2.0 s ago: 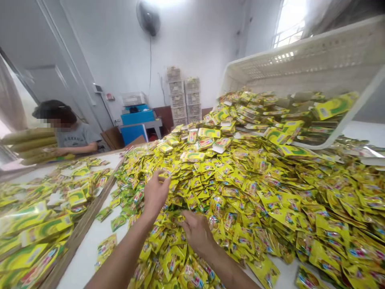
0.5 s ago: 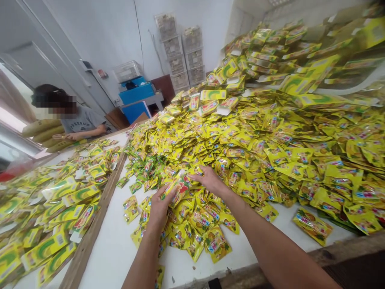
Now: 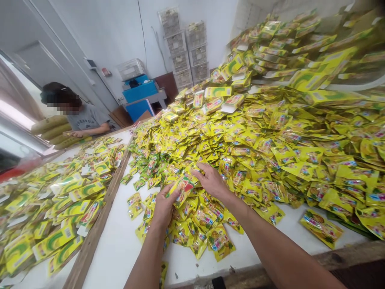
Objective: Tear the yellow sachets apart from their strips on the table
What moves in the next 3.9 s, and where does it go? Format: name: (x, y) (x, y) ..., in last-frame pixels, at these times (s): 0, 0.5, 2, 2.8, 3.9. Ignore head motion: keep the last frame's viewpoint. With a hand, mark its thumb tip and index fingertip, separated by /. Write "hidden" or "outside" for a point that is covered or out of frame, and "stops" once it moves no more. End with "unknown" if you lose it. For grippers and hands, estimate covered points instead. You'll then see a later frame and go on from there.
small yellow carton: (182, 191) (178, 193) (174, 189) hidden hidden
yellow sachets: (194, 170) (188, 177) hidden hidden hidden
left hand: (180, 188)/(178, 180) (177, 189)/(177, 185) (174, 192)/(172, 185) (146, 178)/(145, 180) (185, 186)/(180, 179)
right hand: (189, 171)/(193, 175) (188, 182)/(188, 180) (177, 194)/(176, 190) (199, 168)/(196, 163) (186, 181)/(188, 182)

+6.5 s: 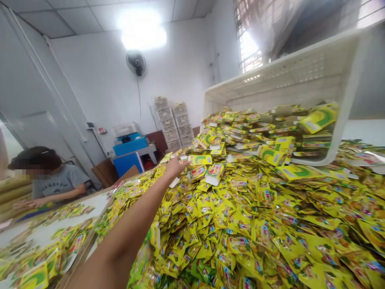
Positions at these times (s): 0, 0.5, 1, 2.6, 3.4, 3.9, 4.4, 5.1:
yellow sachets: hidden hidden outside (184, 288) outside hidden hidden hidden
small yellow carton: hidden (194, 177) (143, 183) outside outside outside outside hidden
left hand: (191, 161)/(181, 160) (209, 173)/(199, 164) (152, 182)/(147, 181) outside outside outside outside outside/(146, 277)

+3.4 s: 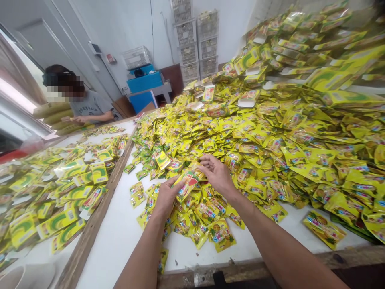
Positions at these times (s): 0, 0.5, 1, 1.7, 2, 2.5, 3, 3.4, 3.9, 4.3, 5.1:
small yellow carton: (187, 185) (183, 186) (95, 158) hidden hidden hidden hidden hidden hidden hidden hidden
green and yellow sachets: hidden hidden hidden hidden (194, 169) (195, 180) (202, 177) (201, 179) (195, 181) (191, 188) (201, 176)
left hand: (186, 181)/(187, 177) (182, 179)/(184, 178) (113, 161)/(101, 159) (172, 172)/(175, 161) (159, 171)/(160, 161) (157, 184)/(152, 174) (192, 201)/(183, 196) (181, 188)/(176, 185) (181, 187)/(176, 184) (185, 186)/(183, 187) (163, 186)/(157, 173)
right hand: (196, 168)/(196, 164) (184, 183)/(187, 182) (204, 162)/(204, 163) (199, 160)/(198, 163) (200, 161)/(199, 165) (192, 183)/(190, 175) (199, 171)/(199, 170) (200, 173)/(205, 175) (193, 179)/(199, 179) (189, 183)/(193, 183) (193, 175)/(198, 168)

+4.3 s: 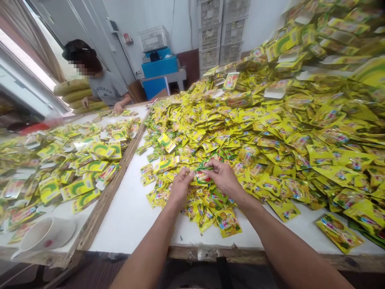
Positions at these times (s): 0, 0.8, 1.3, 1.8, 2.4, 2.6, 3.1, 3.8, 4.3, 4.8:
small yellow carton: (166, 165) (165, 161) (193, 181) (195, 186) (194, 184) (194, 185) (195, 175) hidden hidden hidden
green and yellow sachets: (203, 174) (213, 164) (212, 164) (205, 169) hidden hidden hidden hidden hidden hidden
left hand: (197, 171)/(194, 173) (173, 170)/(168, 158) (196, 175)/(195, 174) (199, 179)/(197, 178) (196, 175)/(196, 176) (197, 173)/(196, 177) (203, 182)/(202, 172) (158, 144)/(152, 142) (195, 173)/(196, 169) (195, 166)/(195, 168)
right hand: (201, 169)/(204, 170) (206, 162)/(210, 157) (205, 164)/(207, 159) (200, 173)/(202, 170) (198, 173)/(199, 184) (194, 180)/(193, 182) (199, 174)/(202, 176) (222, 156)/(220, 156) (209, 167)/(207, 159) (212, 161)/(215, 158)

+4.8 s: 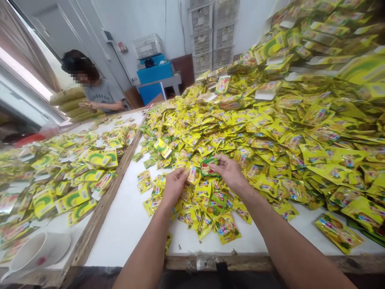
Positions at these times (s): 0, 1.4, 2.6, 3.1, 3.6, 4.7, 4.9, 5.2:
small yellow carton: (162, 148) (161, 148) (194, 183) (193, 184) (69, 132) hidden hidden hidden
green and yellow sachets: hidden hidden hidden hidden (215, 166) (209, 165) (221, 157) (217, 160)
left hand: (191, 170)/(192, 173) (167, 155)/(163, 151) (197, 175)/(199, 172) (198, 178)/(199, 175) (101, 126)/(66, 117) (194, 174)/(189, 165) (182, 167)/(178, 164) (206, 191)/(205, 188)
right hand: (207, 165)/(211, 162) (205, 167)/(206, 169) (204, 167)/(205, 167) (197, 176)/(202, 187) (222, 155)/(219, 156) (209, 166)/(209, 159) (219, 159)/(221, 156) (216, 161)/(217, 155)

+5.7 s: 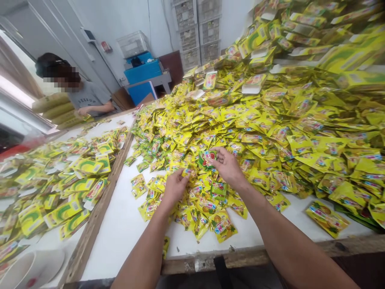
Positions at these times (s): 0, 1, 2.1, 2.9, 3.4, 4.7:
green and yellow sachets: (208, 158) (198, 168) (207, 159) (208, 161) (208, 162) (202, 162)
small yellow carton: hidden hidden (230, 88) (196, 176) (190, 176) (190, 178)
left hand: (192, 176)/(191, 171) (190, 162)/(191, 165) (232, 99)/(239, 87) (195, 175)/(190, 166) (184, 172)/(182, 168) (191, 173)/(188, 168)
right hand: (206, 159)/(207, 152) (199, 166)/(205, 168) (205, 158)/(206, 154) (202, 159)/(204, 155) (203, 160)/(209, 155) (199, 161)/(200, 160)

